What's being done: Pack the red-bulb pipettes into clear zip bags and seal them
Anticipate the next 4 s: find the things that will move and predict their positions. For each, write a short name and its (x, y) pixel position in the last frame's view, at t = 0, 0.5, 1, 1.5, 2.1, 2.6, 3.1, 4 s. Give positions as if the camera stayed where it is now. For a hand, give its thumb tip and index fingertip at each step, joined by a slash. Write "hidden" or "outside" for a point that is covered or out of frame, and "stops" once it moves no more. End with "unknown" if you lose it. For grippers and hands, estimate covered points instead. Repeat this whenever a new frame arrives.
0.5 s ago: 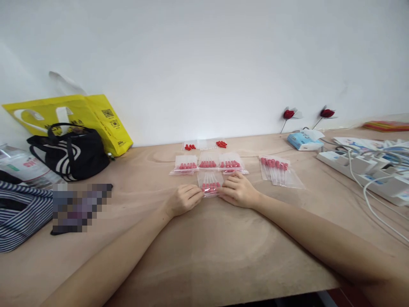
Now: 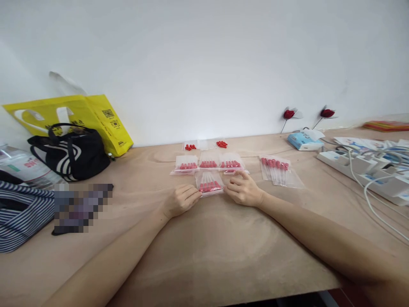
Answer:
clear zip bag of red-bulb pipettes: (210, 183) (207, 181) (210, 184) (210, 185) (211, 190) (209, 161) stops
clear zip bag of red-bulb pipettes: (284, 174) (284, 174) (284, 174) (284, 174) (284, 174) (281, 172) (281, 173) (210, 176)
left hand: (200, 196)/(202, 196) (201, 196)/(203, 197) (201, 198)/(203, 200) (199, 199)/(202, 200) (206, 198)/(214, 194) (204, 164)/(208, 161) (207, 178)/(212, 172) (200, 180)/(206, 177)
right hand: (227, 189)/(229, 193) (207, 194)/(210, 197) (214, 195)/(217, 197) (230, 189)/(232, 192) (229, 196)/(232, 195) (277, 160)/(286, 161) (284, 154)/(283, 157) (225, 174)/(220, 174)

